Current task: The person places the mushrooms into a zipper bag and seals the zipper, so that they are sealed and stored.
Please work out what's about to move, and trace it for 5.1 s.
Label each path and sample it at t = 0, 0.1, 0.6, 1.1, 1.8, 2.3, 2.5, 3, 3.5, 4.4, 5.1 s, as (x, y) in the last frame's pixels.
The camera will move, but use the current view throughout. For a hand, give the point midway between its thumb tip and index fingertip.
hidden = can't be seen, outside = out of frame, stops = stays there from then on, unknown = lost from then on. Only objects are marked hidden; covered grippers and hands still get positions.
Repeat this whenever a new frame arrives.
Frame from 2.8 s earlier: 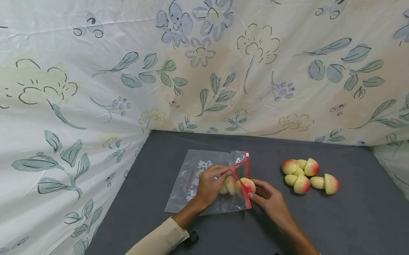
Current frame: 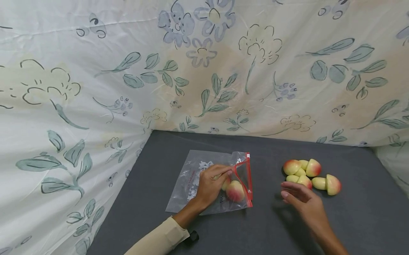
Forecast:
right hand: (284, 188) (286, 189) (298, 189) (308, 188) (318, 186) (328, 183) (331, 183) (338, 181) (340, 179) (338, 180) (338, 182)

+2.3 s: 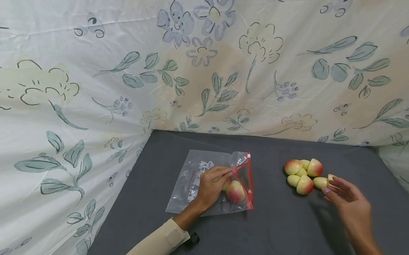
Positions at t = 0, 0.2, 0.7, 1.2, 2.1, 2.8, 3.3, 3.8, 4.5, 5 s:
yellow mushroom with red-tipped cap: (326, 182) (326, 182) (326, 182) (326, 182) (329, 184) (331, 186) (332, 188) (331, 188) (325, 187) (318, 187)
right hand: (330, 183) (333, 183) (339, 181) (342, 179) (340, 180) (339, 182) (343, 186) (343, 185) (336, 184) (328, 186)

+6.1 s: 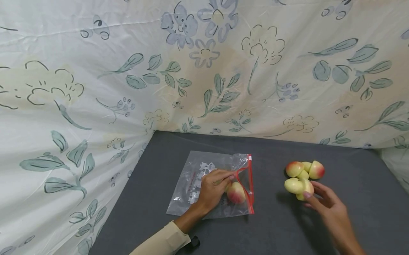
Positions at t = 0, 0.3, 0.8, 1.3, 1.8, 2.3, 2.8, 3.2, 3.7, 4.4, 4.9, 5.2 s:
yellow mushroom with red-tipped cap: (300, 188) (294, 188) (282, 187) (273, 189) (264, 191) (258, 192) (253, 192) (245, 193) (242, 193) (240, 194) stops
right hand: (308, 187) (302, 187) (290, 187) (280, 189) (272, 190) (265, 191) (260, 191) (256, 192) (252, 193) stops

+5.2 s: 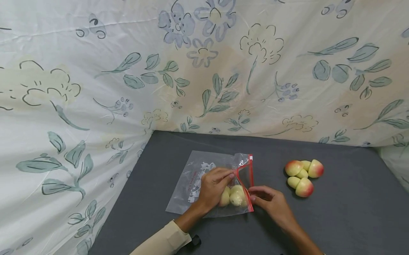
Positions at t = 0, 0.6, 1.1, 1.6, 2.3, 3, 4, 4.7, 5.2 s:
right hand: (251, 194) (258, 194) (266, 193) (275, 193) (286, 192) (303, 186) (306, 182) stops

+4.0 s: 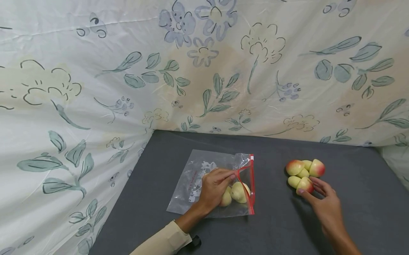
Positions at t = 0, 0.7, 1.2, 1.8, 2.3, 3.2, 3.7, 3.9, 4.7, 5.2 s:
yellow mushroom with red-tipped cap: (302, 184) (301, 183) (301, 184) (299, 187) (291, 189) (278, 190) (272, 191) (270, 191) (260, 191) (254, 189)
right hand: (307, 183) (306, 182) (307, 183) (306, 186) (299, 188) (287, 188) (281, 191) (278, 191) (267, 190) (261, 188)

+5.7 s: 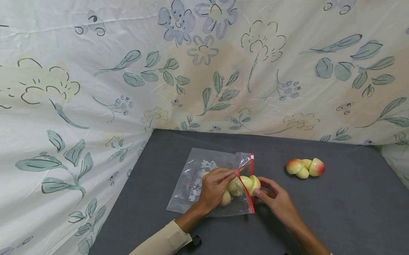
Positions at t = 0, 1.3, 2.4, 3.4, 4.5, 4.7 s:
yellow mushroom with red-tipped cap: (250, 185) (240, 187) (236, 196) stops
right hand: (256, 185) (249, 187) (255, 189) (278, 186) (296, 181) (300, 180)

